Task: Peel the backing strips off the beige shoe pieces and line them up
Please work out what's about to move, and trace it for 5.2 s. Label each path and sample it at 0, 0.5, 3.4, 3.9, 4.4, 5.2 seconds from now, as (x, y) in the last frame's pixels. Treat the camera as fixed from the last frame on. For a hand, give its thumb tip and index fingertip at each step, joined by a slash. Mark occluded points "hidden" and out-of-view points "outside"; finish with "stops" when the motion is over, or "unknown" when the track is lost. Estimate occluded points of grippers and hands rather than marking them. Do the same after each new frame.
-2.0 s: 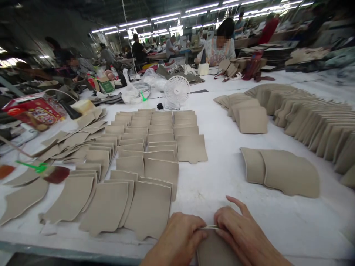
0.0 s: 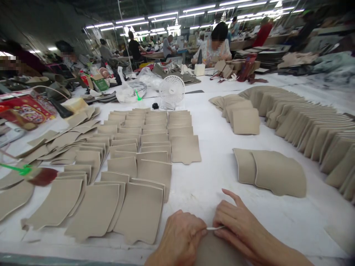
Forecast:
beige shoe piece: (215, 250) (219, 250) hidden (291, 179) stops
beige shoe piece: (186, 149) (186, 149) (189, 150) (205, 200) (203, 212) (193, 235)
beige shoe piece: hidden hidden (189, 134) (197, 182) (191, 206) (191, 206)
beige shoe piece: hidden hidden hidden (197, 167) (197, 187) (197, 187)
overlapping row of beige shoe pieces: (180, 120) (180, 120) (188, 125) (192, 160) stops
right hand: (215, 227)/(216, 233) (226, 225)/(230, 233) (188, 119)/(187, 121) (202, 153)/(199, 149) (216, 202)/(213, 203) (202, 217)/(200, 219)

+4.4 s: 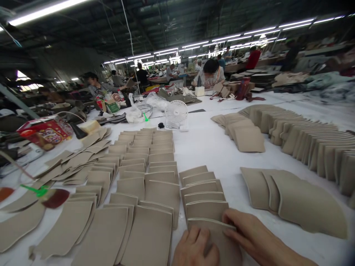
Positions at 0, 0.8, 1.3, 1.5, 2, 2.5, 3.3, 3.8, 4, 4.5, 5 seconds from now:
beige shoe piece: (215, 242) outside outside outside outside outside outside outside outside outside outside
right hand: (228, 230)/(225, 231) (214, 248)/(212, 250) (209, 248)/(214, 260) outside (215, 256)/outside (213, 250)/(215, 261) (213, 251)/(220, 264) (214, 251)/(221, 262) (215, 250)/(220, 261) (219, 258)/(216, 255) (231, 260)/outside

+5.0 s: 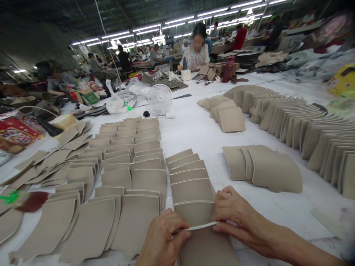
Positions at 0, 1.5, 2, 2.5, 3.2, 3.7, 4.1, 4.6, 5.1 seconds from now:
beige shoe piece: (206, 248) (213, 241) (240, 233) (288, 165) (294, 168) stops
beige shoe piece: (194, 213) (194, 213) (194, 213) (204, 233) (188, 240) (190, 239) (193, 249) (193, 243) (193, 244)
left hand: (189, 230)/(191, 237) (200, 226)/(195, 239) (195, 218)/(200, 215) (189, 208)/(194, 220) (185, 219)/(183, 226) (185, 220)/(185, 229) (181, 214)/(185, 224) (178, 224)/(184, 228) (177, 220)/(185, 229)
right hand: (209, 227)/(222, 233) (215, 233)/(220, 246) (262, 217)/(265, 225) (278, 147)/(280, 141) (199, 220)/(193, 226) (191, 220)/(197, 225) (205, 249)/outside (196, 217)/(194, 227) (196, 216)/(193, 228)

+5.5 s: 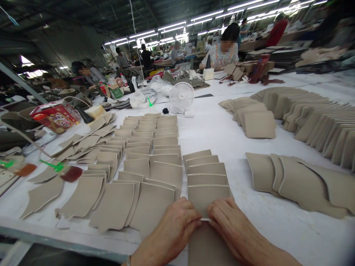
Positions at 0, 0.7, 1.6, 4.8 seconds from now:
beige shoe piece: (208, 244) (214, 246) (218, 246) hidden
small pile of beige shoe pieces: (265, 173) (265, 173) (265, 173) (295, 168)
left hand: (200, 220)/(202, 230) (206, 219)/(206, 230) (201, 218)/(201, 229) (288, 161)/(274, 155)
right hand: (215, 215)/(213, 228) (217, 227)/(216, 221) (222, 226)/(234, 236) (311, 160)/(313, 150)

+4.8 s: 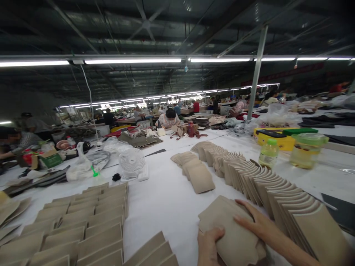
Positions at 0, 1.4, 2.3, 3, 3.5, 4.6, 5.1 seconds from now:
small pile of beige shoe pieces: (230, 231) (203, 174) (197, 190) stops
right hand: (235, 214)/(235, 198) (208, 187)/(199, 183) (189, 259)/(188, 251) outside outside unknown

